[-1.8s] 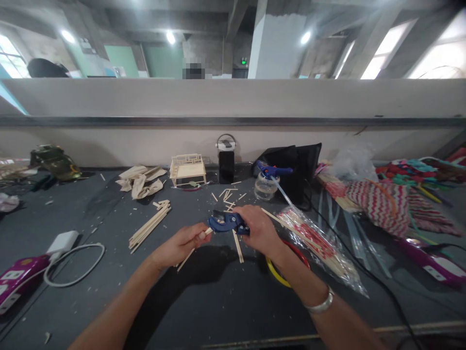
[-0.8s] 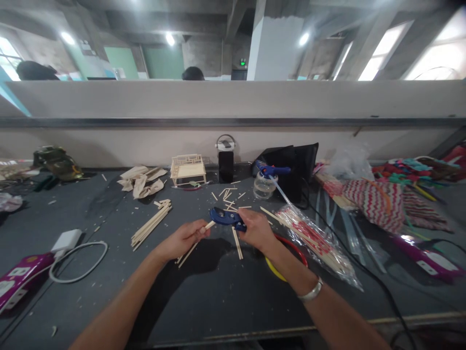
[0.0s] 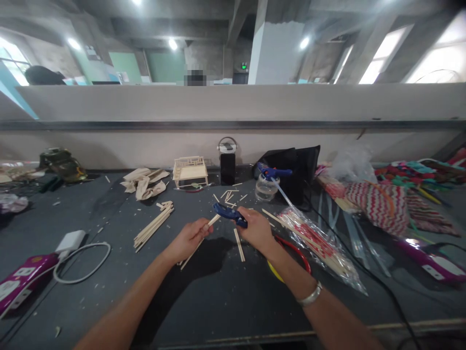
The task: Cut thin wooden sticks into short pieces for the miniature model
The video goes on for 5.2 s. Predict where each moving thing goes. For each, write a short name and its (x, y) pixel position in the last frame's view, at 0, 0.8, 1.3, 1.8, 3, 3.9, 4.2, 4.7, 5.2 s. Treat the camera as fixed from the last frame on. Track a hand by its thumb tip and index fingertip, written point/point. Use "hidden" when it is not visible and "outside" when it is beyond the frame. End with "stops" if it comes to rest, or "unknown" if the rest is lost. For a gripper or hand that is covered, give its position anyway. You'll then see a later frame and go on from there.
blue hand cutter: (232, 215) (237, 208) (240, 209) (233, 221) (223, 235) (243, 211) (249, 203) (239, 204) (251, 199)
small bunch of wooden sticks: (210, 224) (208, 217) (196, 215) (222, 242) (220, 247) (221, 242) (214, 235) (209, 227) (160, 219)
left hand: (209, 226)/(211, 235) (208, 222)/(209, 230) (199, 213)/(201, 216) (226, 239)/(229, 249) (223, 245)/(226, 256) (223, 248)/(226, 260) (217, 240)/(220, 250) (211, 234)/(214, 243) (153, 228)/(152, 233)
right hand: (236, 222)/(236, 218) (235, 217)/(242, 218) (231, 221)/(234, 216) (221, 233)/(220, 227) (227, 243)/(219, 234) (225, 231)/(227, 216) (236, 216)/(240, 212) (233, 222)/(238, 215) (237, 216)/(242, 211)

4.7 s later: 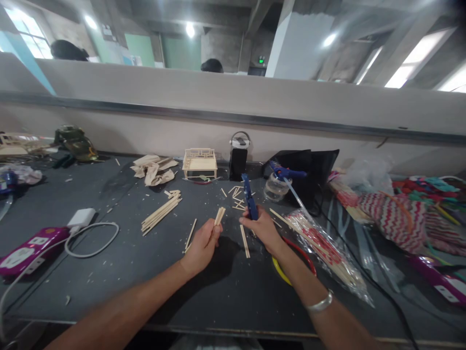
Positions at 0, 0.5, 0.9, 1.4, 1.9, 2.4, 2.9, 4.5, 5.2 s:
blue hand cutter: (250, 199) (262, 196) (260, 197) stops
small bunch of wooden sticks: (218, 219) (168, 206) (168, 206) (161, 210) hidden hidden hidden hidden hidden
few long wooden sticks: hidden hidden hidden hidden hidden (172, 212) hidden hidden (124, 232)
left hand: (220, 226)/(221, 235) (161, 214)/(160, 219) (161, 218)/(161, 222) (160, 228)/(161, 231) (162, 219)/(159, 221) (164, 227)/(161, 225) unknown

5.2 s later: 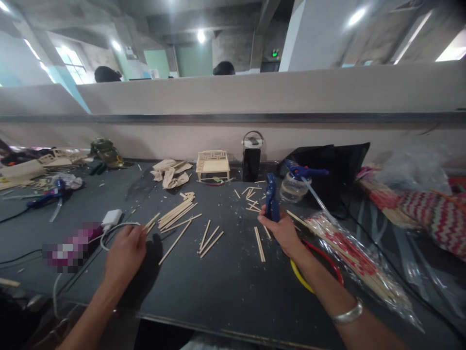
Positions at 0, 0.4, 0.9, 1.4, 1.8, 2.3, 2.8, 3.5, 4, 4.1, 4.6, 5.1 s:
blue hand cutter: (272, 199) (273, 198) (272, 198) (272, 198) (277, 197) (288, 193) (267, 205) (256, 206) (253, 210) (252, 210) (249, 213) (244, 216)
few long wooden sticks: (144, 230) (135, 245) stops
bunch of thin wooden sticks: hidden (184, 218) (189, 217) (184, 217) (207, 202) (243, 225) (242, 221) (247, 221) (245, 228) (244, 229) (242, 230) (242, 235)
left hand: (148, 231)/(150, 230) (178, 230)/(176, 226) (180, 227)/(180, 226) (176, 219)/(178, 223) (216, 202)/(218, 202) (252, 229)/(253, 232) (250, 228)/(250, 235) (246, 223)/(251, 235) (247, 228)/(250, 241) (248, 231)/(251, 243) (249, 238)/(250, 243) (243, 234)/(250, 238)
right hand: (259, 215)/(263, 209) (259, 215)/(264, 209) (259, 215)/(264, 209) (259, 215)/(264, 209) (262, 211)/(266, 207) (265, 211)/(264, 208) (257, 218)/(258, 213) (247, 222)/(246, 221) (249, 225)/(247, 223) (249, 225)/(247, 223) (247, 226)/(245, 222) (246, 229)/(245, 226)

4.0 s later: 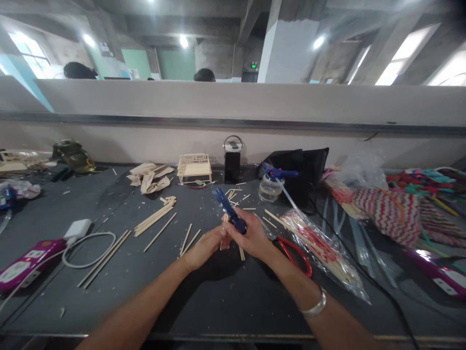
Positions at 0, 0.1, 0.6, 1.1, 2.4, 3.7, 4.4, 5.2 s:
blue hand cutter: (231, 212) (230, 212) (227, 215) (223, 218) (227, 216) (239, 227) stops
left hand: (226, 229)/(230, 242) (227, 233)/(231, 245) (228, 239)/(229, 244) (222, 236)/(229, 239) unknown
right hand: (227, 226)/(226, 225) (227, 226)/(225, 225) (225, 228)/(224, 224) (225, 231)/(224, 228) (226, 228)/(225, 225) (259, 229)/(243, 211) (260, 227)/(242, 211) (258, 227)/(248, 219)

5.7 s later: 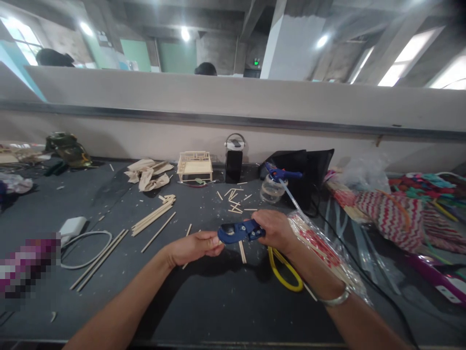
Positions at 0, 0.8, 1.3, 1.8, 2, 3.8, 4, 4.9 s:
blue hand cutter: (240, 231) (238, 220) (239, 221) (254, 211) (245, 222) (283, 195) stops
bunch of thin wooden sticks: (220, 239) (213, 236) (215, 236) (214, 231) (218, 232) (115, 246) (114, 268) (114, 268)
left hand: (221, 240)/(216, 251) (219, 232)/(213, 242) (220, 232)/(214, 243) (217, 232)/(212, 240) (220, 231)/(215, 243) (111, 248)/(117, 245) (139, 237)/(141, 236) (152, 225)/(151, 233)
right hand: (252, 226)/(254, 227) (256, 222)/(254, 220) (255, 223)/(254, 221) (254, 216)/(258, 214) (256, 224)/(252, 213) (261, 211)/(260, 200) (280, 207)/(259, 201) (288, 193)/(267, 206)

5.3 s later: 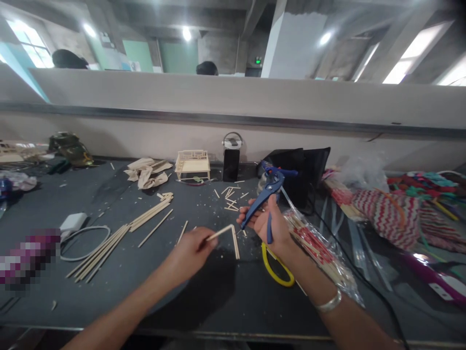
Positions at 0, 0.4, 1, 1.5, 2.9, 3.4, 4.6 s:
blue hand cutter: (267, 194) (268, 195) (265, 197) (270, 199) (248, 205) (252, 203) (252, 204)
wooden stick: (218, 233) (235, 225) (247, 227) (233, 222) (150, 202) hidden hidden
handful of wooden sticks: (149, 215) (149, 215) (149, 215) (149, 215) (149, 215) (157, 205) (172, 197)
left hand: (216, 240)/(215, 248) (238, 232)/(230, 244) (255, 237)/(255, 239) (241, 231)/(242, 235) (154, 212)/(151, 214) (153, 214)/(149, 215) (189, 200)/(188, 205)
right hand: (274, 194)/(253, 202) (273, 194)/(254, 202) (267, 198)/(251, 204) (263, 199)/(259, 212) (238, 216)/(238, 220) (240, 214)/(240, 218) (241, 213)/(240, 216)

